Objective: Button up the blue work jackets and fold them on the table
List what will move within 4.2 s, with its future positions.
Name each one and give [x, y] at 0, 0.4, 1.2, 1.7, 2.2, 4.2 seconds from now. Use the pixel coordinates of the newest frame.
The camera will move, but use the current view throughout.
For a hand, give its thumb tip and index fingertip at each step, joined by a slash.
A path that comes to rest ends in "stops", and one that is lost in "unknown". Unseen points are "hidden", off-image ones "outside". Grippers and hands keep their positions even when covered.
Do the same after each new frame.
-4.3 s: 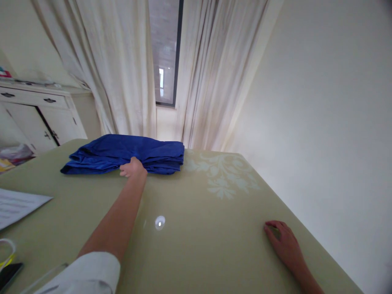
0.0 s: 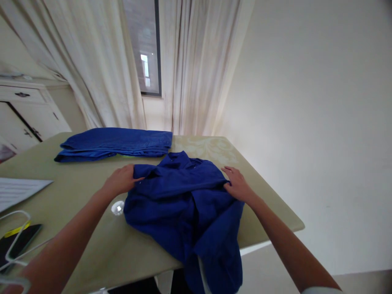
blue work jacket with reflective stripes: [187, 208] [183, 215] [190, 212] [184, 210] [181, 193] [179, 213]
left hand: [144, 176]/[138, 171] [150, 179]/[150, 174] [180, 189]/[183, 190] [130, 167]/[132, 155] [150, 147]/[148, 144] [118, 256]/[121, 226]
right hand: [226, 184]/[220, 170] [176, 181]/[174, 182] unknown

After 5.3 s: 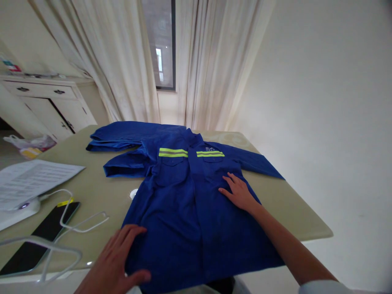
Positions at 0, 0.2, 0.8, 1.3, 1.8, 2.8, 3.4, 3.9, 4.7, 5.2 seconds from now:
blue work jacket with reflective stripes: [196, 204] [196, 205] [188, 207] [189, 204] [194, 198] [196, 198] [199, 201] [199, 203] [198, 201] [199, 200]
left hand: [145, 254]/[146, 226] [124, 270]/[148, 249] unknown
right hand: [218, 189]/[220, 178] [205, 200]/[207, 183] [195, 162]/[195, 156] [195, 160]/[195, 158] [194, 161]/[193, 159] [196, 162]/[195, 161] [195, 162]/[196, 162] [198, 163]/[197, 165] [197, 166]/[193, 165] [198, 178]/[199, 180]

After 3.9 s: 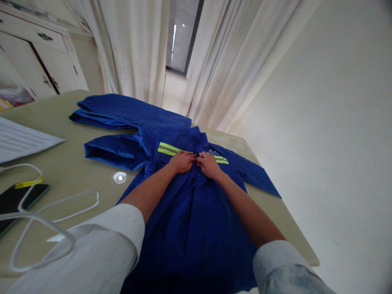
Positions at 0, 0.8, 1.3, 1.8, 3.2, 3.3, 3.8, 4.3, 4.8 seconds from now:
blue work jacket with reflective stripes: [192, 207] [192, 204] [193, 203] [195, 201] [198, 200] stops
left hand: [192, 162]/[199, 160] [196, 160]/[199, 156] [196, 162]/[198, 158] [196, 161]/[197, 160] [202, 179]/[206, 169] [202, 180]/[206, 169] [201, 206]/[206, 187] [183, 274]/[196, 251] [180, 267]/[198, 248]
right hand: [199, 163]/[197, 165] [198, 166]/[193, 164] [198, 181]/[199, 183] [202, 220]/[204, 220] [197, 246]/[192, 240] [199, 265]/[195, 256] [202, 287]/[199, 282] [200, 278]/[200, 287] [225, 274]/[230, 293]

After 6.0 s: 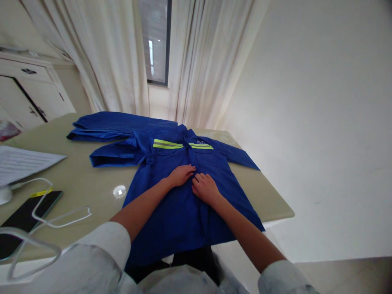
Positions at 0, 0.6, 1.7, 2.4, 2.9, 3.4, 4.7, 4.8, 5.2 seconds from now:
left hand: [192, 173]/[197, 170] [194, 178]/[197, 170] [195, 178]/[197, 170] [202, 228]/[207, 208] [200, 225]/[200, 204] [199, 249]/[203, 234] [208, 256]/[206, 253] [206, 252]/[204, 251] [205, 250]/[204, 248]
right hand: [193, 185]/[194, 183] [194, 186]/[193, 185] [212, 247]/[212, 248] [204, 245]/[203, 240] [207, 241]/[209, 245] [206, 245]/[206, 249] [198, 186]/[197, 185] [193, 179]/[194, 178] [197, 183]/[197, 183]

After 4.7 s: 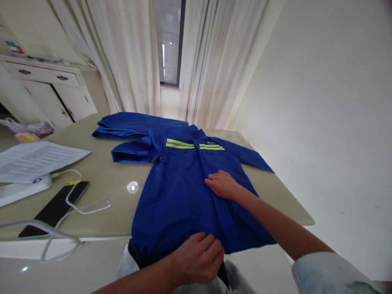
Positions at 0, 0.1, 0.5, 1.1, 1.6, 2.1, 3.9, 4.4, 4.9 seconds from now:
left hand: [220, 254]/[218, 251] [218, 250]/[215, 248] [216, 248]/[215, 246] [227, 266]/[223, 264] [225, 263]/[219, 253] [194, 172]/[198, 175] [139, 161]/[134, 155] [147, 142]/[142, 145] [180, 171]/[186, 167]
right hand: [209, 185]/[208, 184] [204, 178]/[204, 177] [208, 183]/[208, 182] [209, 183]/[210, 183] [209, 172]/[211, 169] [202, 201]/[199, 190] [167, 174]/[175, 172] [167, 171]/[175, 172] [176, 159]/[176, 158]

